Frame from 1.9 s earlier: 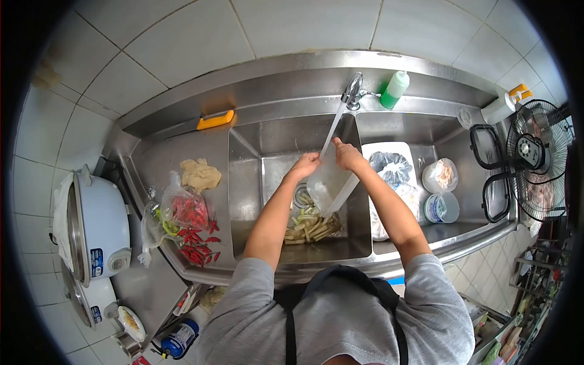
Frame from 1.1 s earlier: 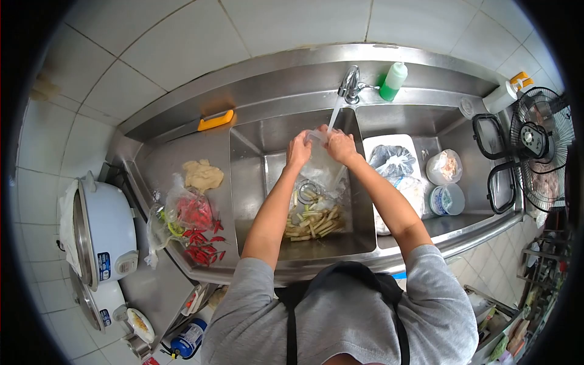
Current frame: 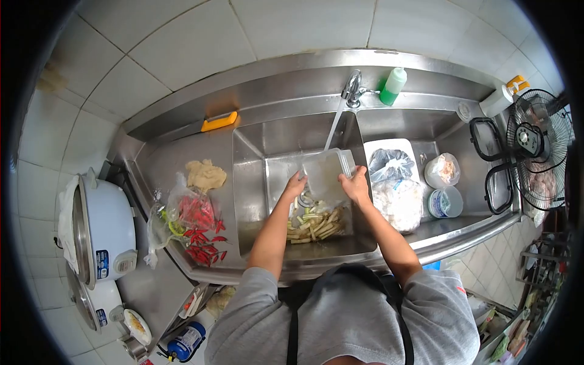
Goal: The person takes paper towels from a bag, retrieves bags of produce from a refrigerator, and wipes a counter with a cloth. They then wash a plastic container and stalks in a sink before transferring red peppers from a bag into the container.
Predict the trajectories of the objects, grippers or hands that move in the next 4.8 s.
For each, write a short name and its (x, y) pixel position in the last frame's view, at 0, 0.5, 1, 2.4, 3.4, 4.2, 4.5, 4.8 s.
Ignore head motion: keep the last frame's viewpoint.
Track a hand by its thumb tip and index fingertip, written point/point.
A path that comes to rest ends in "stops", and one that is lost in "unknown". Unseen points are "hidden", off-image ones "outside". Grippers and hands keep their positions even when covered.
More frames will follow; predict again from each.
clear plastic container: (327, 178) (315, 164) (328, 163) (329, 151) (273, 179) (267, 162) (219, 170) (208, 148)
beige cloth: (205, 175) (205, 175) (205, 175) (205, 175) (205, 175) (197, 152) (188, 157) (188, 157)
left hand: (307, 174)/(297, 170) (299, 148)/(297, 140) (325, 147)/(320, 139) (338, 145)/(339, 124) (270, 202)/(271, 188) (193, 142)/(184, 126) (175, 170)/(166, 156) (183, 206)/(174, 193)
right hand: (341, 174)/(359, 165) (335, 135)/(342, 129) (329, 116)/(324, 121) (380, 96)/(378, 94) (302, 158)/(288, 132) (295, 164)/(296, 156) (243, 178)/(244, 176) (252, 154)/(240, 128)

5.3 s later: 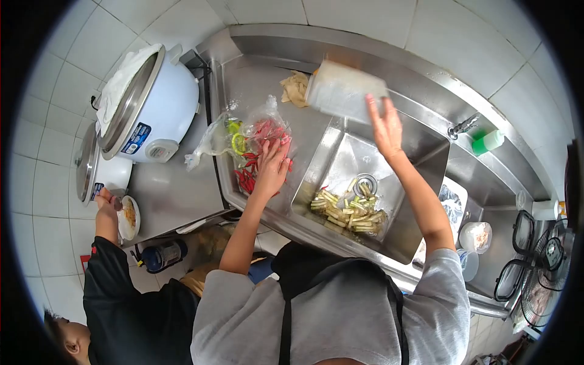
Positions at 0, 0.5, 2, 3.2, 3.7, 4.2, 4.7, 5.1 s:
clear plastic container: (346, 92) (338, 140) (368, 152) (308, 92) (308, 92) (308, 92) (357, 116) (348, 127)
beige cloth: (295, 89) (295, 89) (390, 165) (372, 172) (360, 181) (395, 157) (368, 98) (367, 133)
left hand: (288, 158)/(286, 141) (319, 140)/(308, 117) (360, 145)/(354, 123) (372, 159)/(377, 157) (389, 203)/(381, 199) (342, 113)/(339, 106) (346, 93)/(358, 99) (339, 118)/(343, 127)
right hand: (381, 115)/(368, 93) (373, 130)/(354, 111) (402, 152)/(399, 149) (377, 160)/(374, 158) (351, 172)/(356, 175) (393, 142)/(389, 147) (353, 96)/(361, 83) (366, 129)/(366, 116)

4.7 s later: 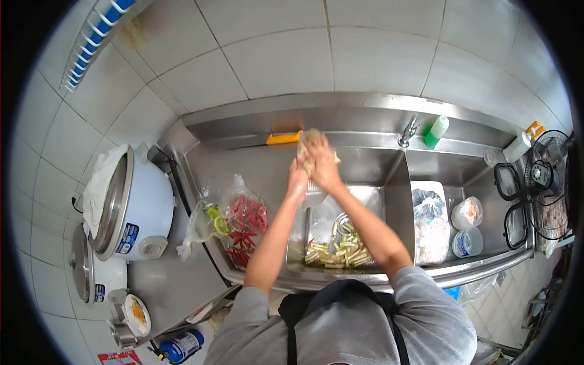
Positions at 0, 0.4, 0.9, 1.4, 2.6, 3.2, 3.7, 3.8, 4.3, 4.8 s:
clear plastic container: (312, 169) (308, 182) (308, 192) (331, 204) (314, 209) (316, 215) (305, 194) (293, 181) (246, 173) (246, 173)
beige cloth: (315, 151) (326, 179) (328, 182) (376, 197) (324, 190) (331, 172) (339, 176) (331, 167) (298, 193) (275, 214)
left hand: (297, 152)/(309, 153) (298, 177)/(305, 182) (288, 189)/(300, 194) (306, 192)/(322, 196) (292, 207)/(295, 202) (308, 201)/(308, 194) (259, 178)/(262, 175) (232, 175)/(233, 175) (228, 217)/(224, 211) (223, 189)/(219, 186)
right hand: (303, 153)/(306, 140) (322, 177)/(318, 167) (330, 181)/(327, 169) (361, 172)/(351, 180) (324, 192)/(326, 189) (325, 182)/(325, 171) (328, 172)/(328, 171) (321, 164)/(320, 166) (290, 196)/(291, 188) (258, 204)/(261, 194)

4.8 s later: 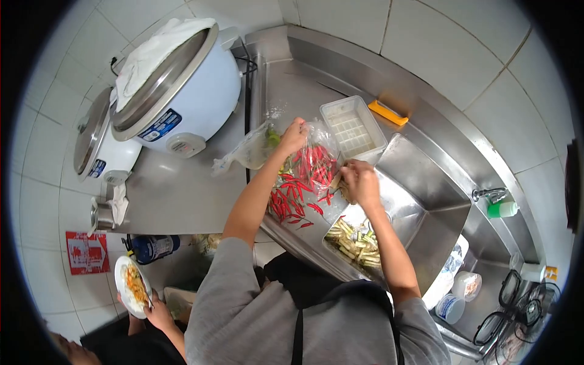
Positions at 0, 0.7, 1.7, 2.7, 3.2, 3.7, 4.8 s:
clear plastic bag of red chili peppers: (316, 160) (364, 101) (358, 129) (359, 112) (356, 108) (366, 113) (370, 116)
left hand: (306, 126)/(302, 120) (370, 72)/(370, 73) (359, 104)/(355, 105) (350, 81)/(347, 80) (350, 89)/(350, 87) (352, 105)/(347, 96) (356, 102)/(359, 100)
right hand: (344, 170)/(350, 161) (391, 117)/(362, 118) (379, 124)/(381, 126) (375, 96)/(381, 105) (353, 115)/(366, 117) (382, 112)/(376, 109) (372, 110)/(385, 102)

